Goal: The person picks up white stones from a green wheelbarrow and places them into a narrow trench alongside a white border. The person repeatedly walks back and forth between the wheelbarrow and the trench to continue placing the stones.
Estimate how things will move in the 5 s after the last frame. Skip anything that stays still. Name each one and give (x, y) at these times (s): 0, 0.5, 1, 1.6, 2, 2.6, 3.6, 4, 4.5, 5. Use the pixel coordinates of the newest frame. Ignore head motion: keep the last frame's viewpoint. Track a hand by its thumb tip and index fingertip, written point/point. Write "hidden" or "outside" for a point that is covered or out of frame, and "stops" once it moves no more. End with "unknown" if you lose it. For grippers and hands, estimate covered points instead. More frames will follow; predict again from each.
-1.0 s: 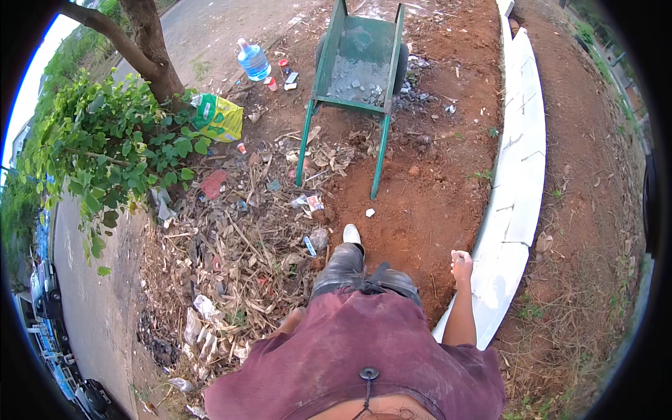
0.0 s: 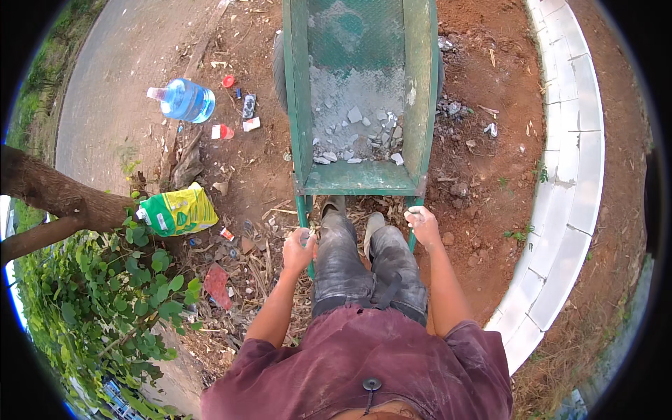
handful of white stone pieces: hidden (333, 161) (331, 172) (338, 176) (352, 169) (357, 171) (352, 173) (350, 176) stops
handful of white and grey stone pieces: hidden (398, 137) (386, 154) (372, 153) (374, 146) (377, 133) (366, 166) (365, 167) (394, 176) (393, 181)
left hand: (315, 237)/(309, 234) (336, 166)/(331, 153) (337, 173)/(325, 166) (337, 178)/(333, 167) (350, 174)/(349, 162) (361, 174)/(353, 162) (357, 169)/(346, 159) (357, 172)/(351, 162) (355, 172)/(349, 162) (355, 177)/(351, 170)
right hand: (406, 214)/(410, 211) (394, 143)/(404, 131) (388, 157)/(388, 149) (368, 153)/(376, 144) (353, 131)/(348, 118) (377, 131)/(383, 114) (366, 170)/(368, 162) (366, 170)/(370, 166) (387, 170)/(394, 167) (383, 175)/(388, 173)

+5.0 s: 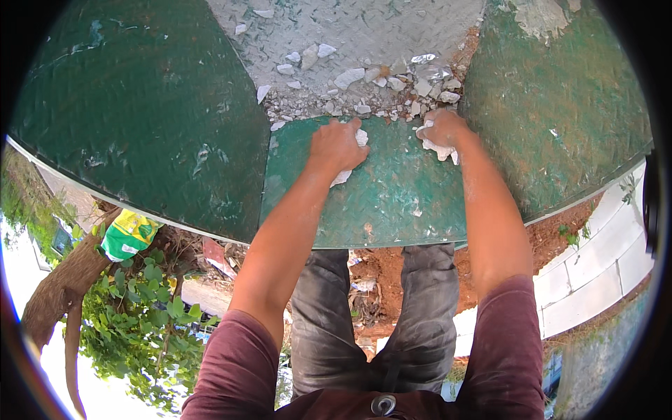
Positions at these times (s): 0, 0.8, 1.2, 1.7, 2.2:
handful of white stone pieces: (352, 152) (214, 295) (386, 342) (497, 355) (488, 362)
handful of white and grey stone pieces: (438, 145) (395, 349) (304, 333) (398, 369) (374, 374)
left hand: (364, 152)/(355, 127) (234, 287)/(236, 266) (422, 322)/(412, 309) (501, 351)/(497, 346) (485, 361)/(483, 359)
right hand: (420, 135)/(428, 120) (412, 344)/(409, 335) (320, 328)/(318, 325) (403, 370)/(401, 364) (372, 371)/(374, 367)

